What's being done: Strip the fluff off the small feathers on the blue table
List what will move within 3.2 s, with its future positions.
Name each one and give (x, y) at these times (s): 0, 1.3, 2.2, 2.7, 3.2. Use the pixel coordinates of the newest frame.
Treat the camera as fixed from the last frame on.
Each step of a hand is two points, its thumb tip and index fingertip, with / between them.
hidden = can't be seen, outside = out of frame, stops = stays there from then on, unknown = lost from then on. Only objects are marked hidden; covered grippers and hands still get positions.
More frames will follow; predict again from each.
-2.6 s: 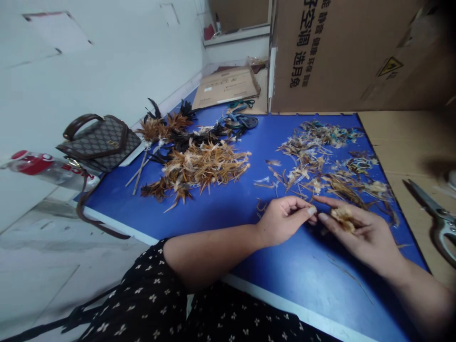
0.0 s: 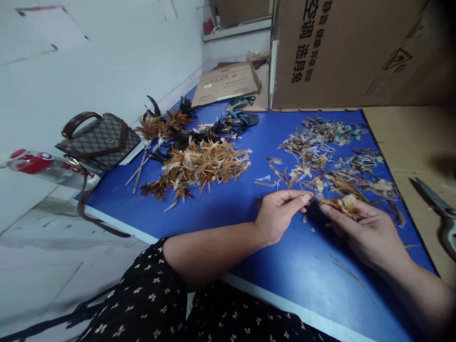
large bunch of tan feathers: (345, 205) (336, 205) (353, 195) (337, 199) (334, 200)
small tuft of brown feathers: (311, 199) (311, 202) (298, 195) (304, 198) (308, 200)
left hand: (313, 198)/(313, 197) (313, 199)/(311, 204) (300, 185)/(297, 193) (309, 194)/(302, 200) (310, 199)/(308, 199)
right hand: (322, 211)/(321, 209) (320, 210)/(323, 221) (338, 196)/(335, 203) (328, 206)/(328, 207) (325, 206)/(322, 210)

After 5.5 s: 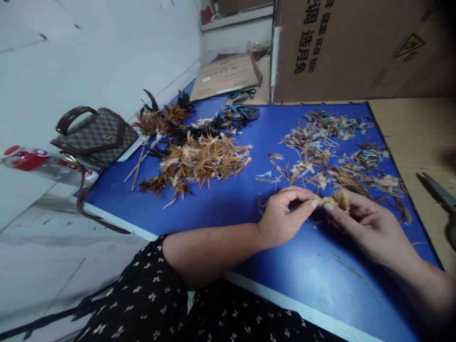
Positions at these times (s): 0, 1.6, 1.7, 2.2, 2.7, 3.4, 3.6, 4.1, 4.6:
large bunch of tan feathers: hidden (351, 197) (344, 201) (345, 202) (342, 205) (352, 212) (351, 211) (345, 216) (361, 201)
small tuft of brown feathers: (316, 201) (315, 200) (315, 202) (315, 200) (316, 202) (325, 214) (324, 216) (320, 213) (316, 202)
left hand: (319, 201)/(316, 205) (317, 200)/(313, 203) (319, 202)/(314, 204) (322, 201)/(318, 201) (324, 202)/(319, 204) (339, 216)/(323, 222) (336, 217)/(324, 222) (333, 214)/(322, 218) (323, 201)/(317, 205)

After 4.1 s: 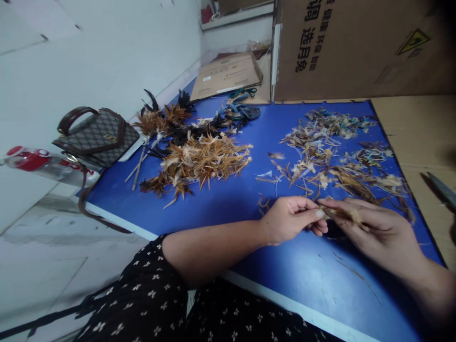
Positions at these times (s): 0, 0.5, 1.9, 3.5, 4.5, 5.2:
large bunch of tan feathers: (347, 217) (363, 201) hidden (352, 200) (368, 195) (342, 205)
small tuft of brown feathers: (321, 213) (317, 202) (312, 196) (309, 197) (314, 199) (313, 198)
left hand: (335, 214)/(323, 219) (324, 201)/(318, 205) (314, 194)/(315, 195) (315, 195)/(312, 199) (315, 195)/(314, 203) (318, 197)/(316, 197)
right hand: (332, 217)/(320, 206) (342, 206)/(331, 185) unknown

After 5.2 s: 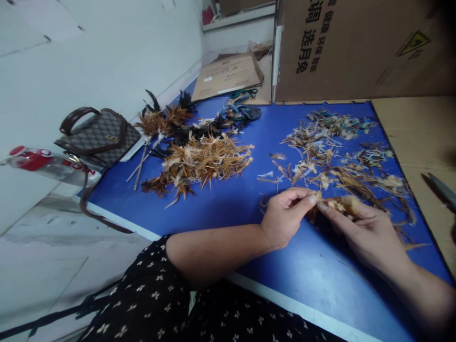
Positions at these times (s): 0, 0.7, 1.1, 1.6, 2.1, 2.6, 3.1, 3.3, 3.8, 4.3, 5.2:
large bunch of tan feathers: (344, 205) (350, 203) (353, 202) (355, 207) (352, 214) (351, 215) (352, 219) (344, 222) (346, 223) (345, 219) (358, 215)
small tuft of brown feathers: (315, 199) (300, 184) (298, 179) (314, 195) (308, 193) (323, 214) (322, 209) (318, 213) (318, 212) (321, 210) (327, 225)
left hand: (319, 197)/(317, 197) (304, 179)/(301, 185) (304, 177)/(300, 184) (316, 195)/(317, 199) (318, 190)/(311, 197) (334, 215)/(323, 219) (336, 211)/(327, 219) (333, 208)/(325, 218) (331, 210)/(323, 218) (335, 205)/(326, 217) (345, 222)/(328, 232)

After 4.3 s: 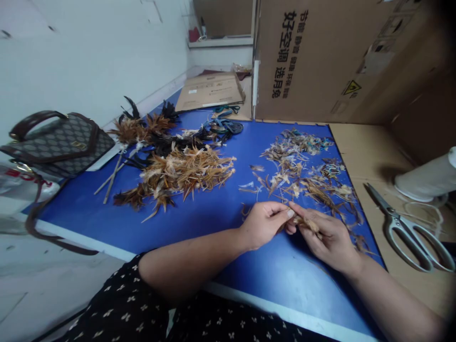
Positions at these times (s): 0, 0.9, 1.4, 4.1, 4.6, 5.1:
large bunch of tan feathers: (308, 222) (319, 217) (311, 221) (296, 228) stops
small tuft of brown feathers: (291, 216) (295, 228) (289, 217) (285, 208) stops
thin white tying strip: (420, 211) (420, 211) (420, 211) hidden hidden (434, 218)
left hand: (300, 211)/(295, 222) (307, 224)/(297, 234) (301, 214)/(295, 223) (293, 205)/(287, 211) (295, 208)/(289, 214) (295, 209)/(289, 214)
right hand: (300, 224)/(291, 201) (301, 217)/(301, 226) (304, 222)/(292, 212) unknown

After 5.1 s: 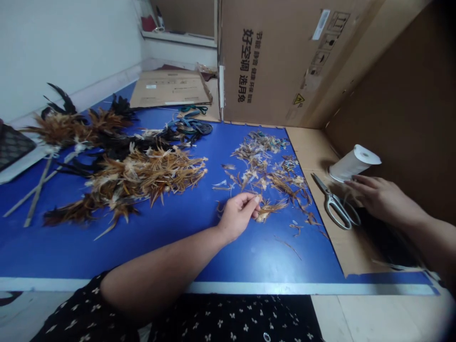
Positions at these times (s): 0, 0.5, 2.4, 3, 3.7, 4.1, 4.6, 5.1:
small tuft of brown feathers: (258, 199) (252, 191) (255, 192) (265, 208) (253, 197) (258, 200) (254, 196) (252, 197)
thin white tying strip: (351, 192) (319, 178) (258, 194) (262, 200) (254, 195) (258, 195) (254, 195) (254, 195)
left hand: (263, 197)/(259, 203) (256, 187)/(255, 195) (257, 190)/(254, 198) (266, 210)/(263, 213) (254, 198)/(253, 200) (261, 199)/(258, 201) (257, 194)/(256, 195) (256, 192)/(254, 194)
right hand: (357, 192)/(350, 186) (325, 176)/(319, 176) (262, 199)/(259, 201) (263, 200)/(265, 206) unknown

